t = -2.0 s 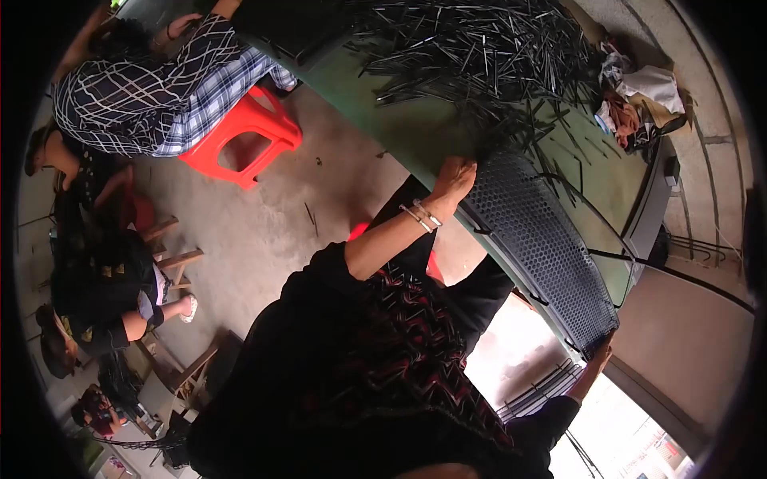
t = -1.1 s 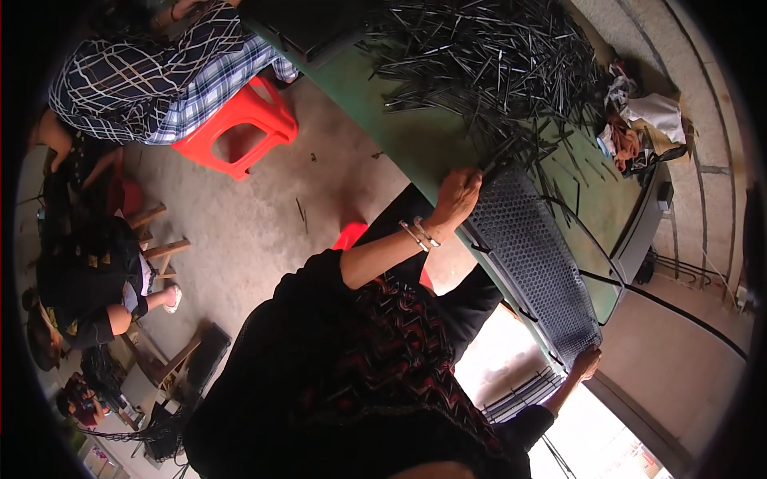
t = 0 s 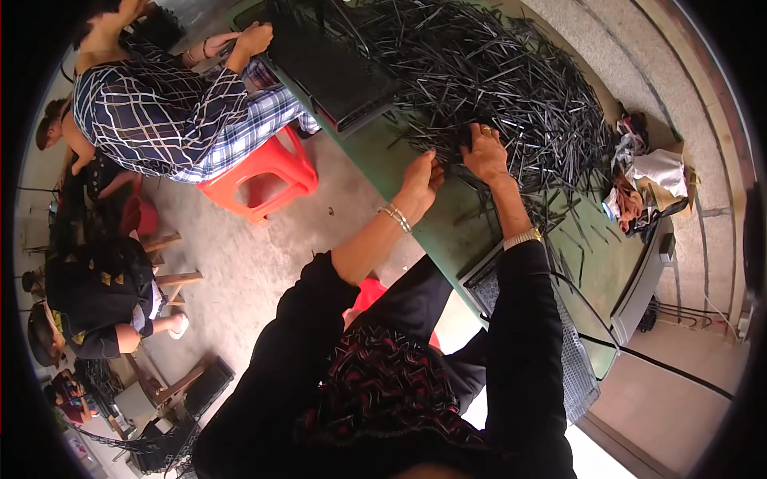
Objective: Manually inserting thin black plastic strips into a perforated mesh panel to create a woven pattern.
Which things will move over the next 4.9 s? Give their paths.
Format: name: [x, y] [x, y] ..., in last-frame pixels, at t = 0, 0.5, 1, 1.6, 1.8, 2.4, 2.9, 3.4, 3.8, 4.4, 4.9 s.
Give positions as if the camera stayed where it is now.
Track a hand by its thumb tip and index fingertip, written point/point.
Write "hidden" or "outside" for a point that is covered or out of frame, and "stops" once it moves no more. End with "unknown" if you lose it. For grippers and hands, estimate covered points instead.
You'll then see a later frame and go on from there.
bundle of thin black plastic strips: [458, 150] [470, 181] [470, 179] [496, 189] [512, 179] [523, 173] [529, 177] [524, 184] [509, 183] [470, 129] [495, 154]
left hand: [433, 150]/[434, 154] [453, 171]/[454, 173] [469, 159]/[471, 162] [495, 151]/[495, 153] [506, 138]/[507, 143] [514, 125]/[513, 135] [521, 137]/[522, 147] [525, 146]/[527, 159] [506, 142]/[511, 148] [488, 131]/[483, 128] [507, 168]/[500, 155]
right hand: [466, 144]/[472, 126] [489, 181]/[482, 161] [476, 155]/[475, 151] [501, 177]/[495, 166] [529, 160]/[534, 145] [531, 192]/[540, 181] [541, 200]/[548, 194] [549, 182]/[552, 182] [527, 177]/[526, 170] [482, 228]/[489, 186] [543, 195]/[550, 182]

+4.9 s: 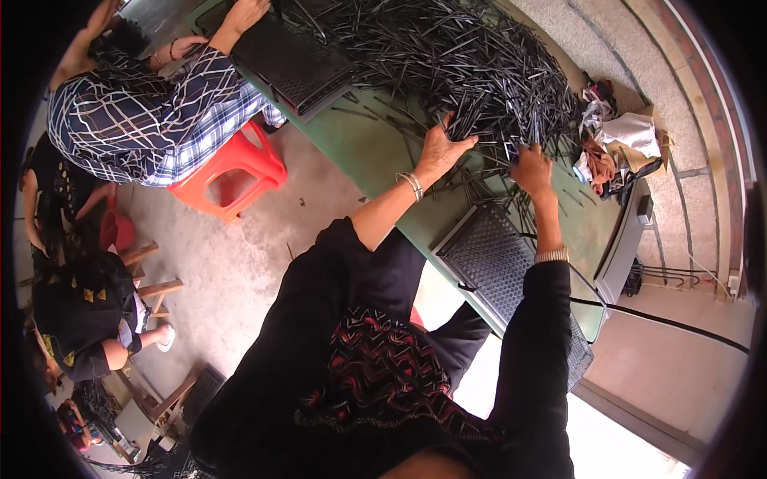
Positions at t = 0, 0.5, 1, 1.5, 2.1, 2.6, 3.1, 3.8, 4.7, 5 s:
bundle of thin black plastic strips: [461, 125] [470, 158] [469, 159] [484, 161] [471, 156] [427, 132] [462, 183] [451, 169] [444, 195] [451, 227]
left hand: [474, 137]/[467, 126] [483, 175]/[471, 139] [481, 173]/[473, 140] [483, 181]/[473, 160] [479, 144]/[482, 146] [444, 128]/[444, 125] [472, 196]/[465, 167] [464, 184]/[459, 175] [457, 178]/[460, 181] [469, 217]/[469, 223]
right hand: [514, 164]/[520, 150] [473, 139]/[481, 133] [482, 137]/[483, 127] [522, 134]/[502, 136] [484, 120]/[480, 132] [457, 174]/[465, 163] [489, 160]/[473, 149] [515, 177]/[490, 167] [548, 233]/[542, 232] [536, 230]/[532, 228]

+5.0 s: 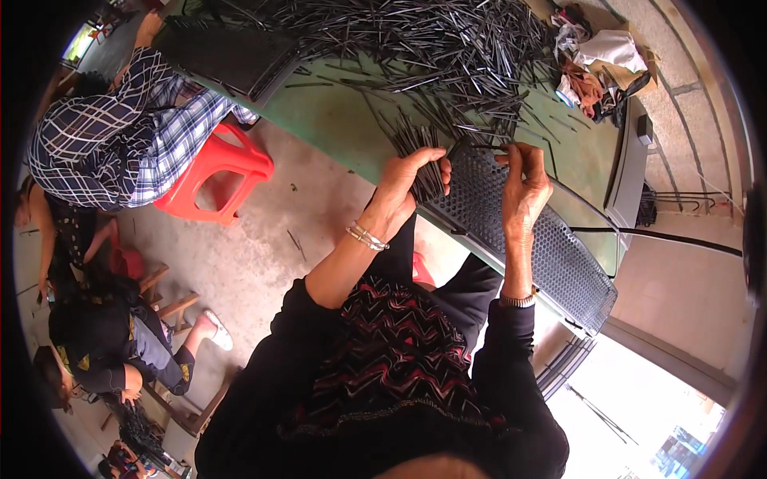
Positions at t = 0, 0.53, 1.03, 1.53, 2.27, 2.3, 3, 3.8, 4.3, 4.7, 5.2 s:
bundle of thin black plastic strips: [422, 165] [440, 214] [441, 217] [442, 212] [443, 205] [443, 205] [437, 207] [435, 208] [434, 207] [436, 206] [444, 210]
thin black plastic strip: [485, 147] [480, 145] [468, 131] hidden hidden hidden hidden hidden hidden hidden hidden
thin black plastic strip: hidden hidden hidden hidden [467, 209] [466, 209] [490, 146] [487, 143] [474, 132] [484, 142] hidden
left hand: [439, 150]/[441, 157] [462, 201]/[465, 210] [462, 206]/[465, 212] [464, 204]/[463, 206] [466, 199]/[469, 201] [465, 199]/[469, 201] [458, 196]/[458, 199] [457, 199]/[458, 202] [453, 197]/[454, 203] [454, 194]/[458, 203] [466, 206]/[467, 206]
right hand: [516, 148]/[513, 148] [503, 144]/[504, 140] [487, 141]/[486, 134] [480, 173]/[477, 172] [474, 182]/[472, 181] [474, 182]/[472, 181] [517, 141]/[515, 142] [508, 137]/[508, 134] [487, 140]/[488, 136] [488, 154]/[495, 148] [481, 181]/[477, 182]

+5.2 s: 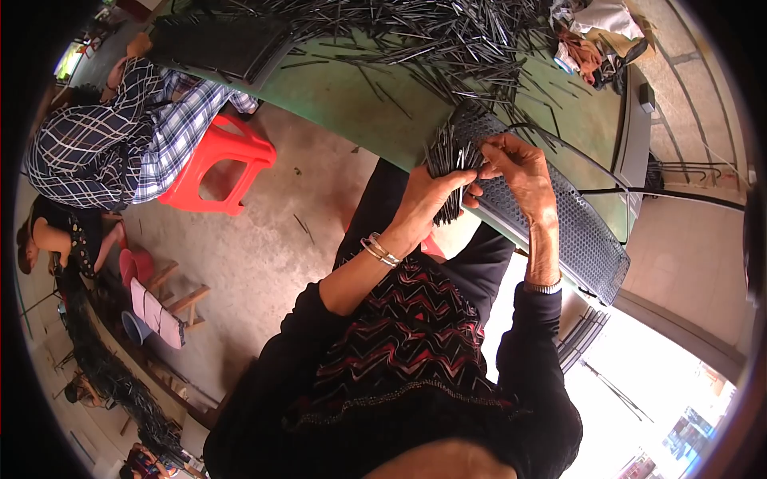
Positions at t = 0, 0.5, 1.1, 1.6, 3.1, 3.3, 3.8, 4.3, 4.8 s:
thin black plastic strip: [477, 168] [504, 132] [508, 118] [502, 119] hidden hidden hidden hidden hidden
thin black plastic strip: hidden hidden hidden hidden [484, 174] [487, 177] [517, 128] [516, 127] [503, 120]
right hand: [486, 146]/[482, 148] [534, 120]/[526, 118] [534, 119]/[530, 116] [524, 116]/[522, 111] [494, 159]/[488, 157] [503, 160]/[496, 160] [543, 128]/[541, 125] [540, 124]/[539, 122] [513, 121]/[512, 113]

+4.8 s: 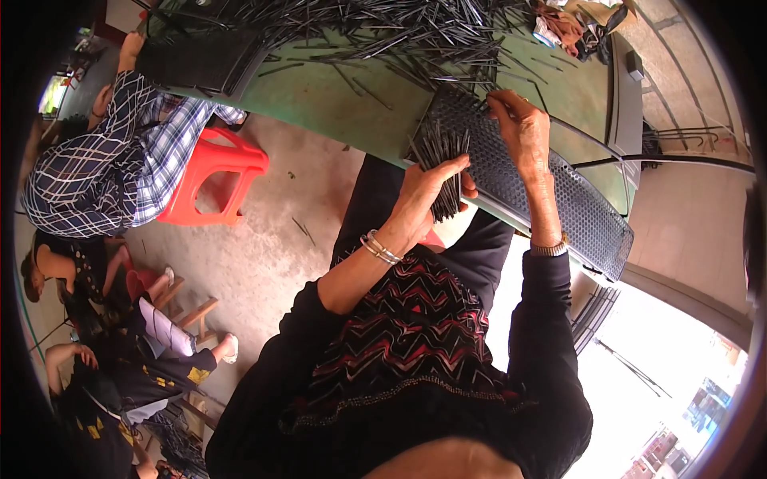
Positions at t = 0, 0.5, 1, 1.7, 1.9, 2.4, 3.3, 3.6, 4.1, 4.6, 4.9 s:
bundle of thin black plastic strips: [443, 170] [446, 172] [446, 173] [447, 174] [450, 175] [452, 174] [462, 185] [459, 186] stops
thin black plastic strip: hidden hidden [473, 161] [480, 158] [482, 158] [485, 159] [511, 112] stops
left hand: [464, 156]/[467, 168] [468, 160]/[468, 166] [475, 159]/[476, 159] [472, 163]/[476, 167] [474, 163]/[477, 169] [477, 165]/[476, 165] [475, 171]/[484, 176] [475, 173]/[483, 177] [479, 178]/[482, 183] stops
right hand: [493, 100]/[492, 93] [496, 96]/[500, 105] [477, 146]/[472, 140] [489, 144]/[481, 140] [493, 145]/[483, 141] [491, 148]/[485, 146] [539, 106]/[537, 100] [537, 109]/[537, 103] [534, 111]/[532, 104] [532, 108]/[528, 102] [528, 108]/[525, 102]

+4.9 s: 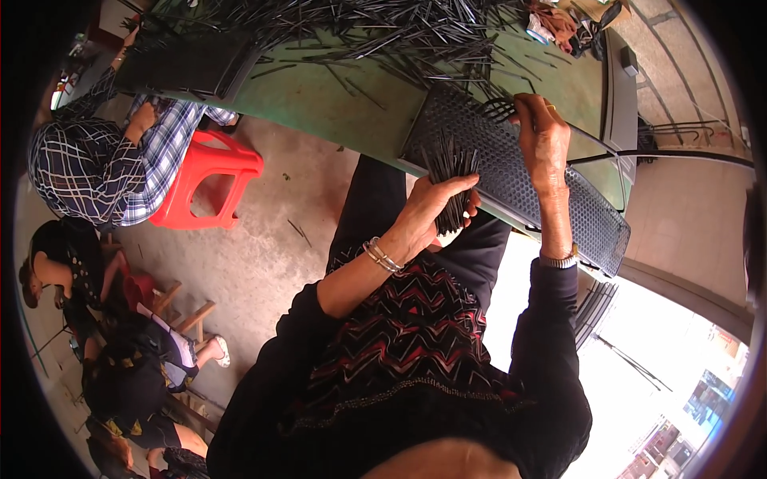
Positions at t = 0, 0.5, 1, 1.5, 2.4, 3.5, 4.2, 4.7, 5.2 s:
thin black plastic strip: hidden hidden hidden hidden [511, 147] [508, 121] hidden hidden hidden
thin black plastic strip: hidden hidden hidden hidden hidden hidden [493, 185] [494, 181] [529, 158]
left hand: [475, 176]/[474, 185] [476, 174]/[474, 182] [477, 176]/[476, 183] [478, 177]/[477, 186] [479, 168]/[480, 172] [486, 178]/[485, 188] [491, 179]/[488, 183] [488, 178]/[488, 185] [480, 181]/[482, 188]
right hand: [523, 105]/[520, 100] [504, 112]/[502, 104] [507, 104]/[505, 95] [502, 113]/[505, 93] [553, 137]/[547, 131] [528, 122]/[527, 114] [497, 162]/[493, 163] [502, 162]/[495, 164] [560, 145]/[551, 145]

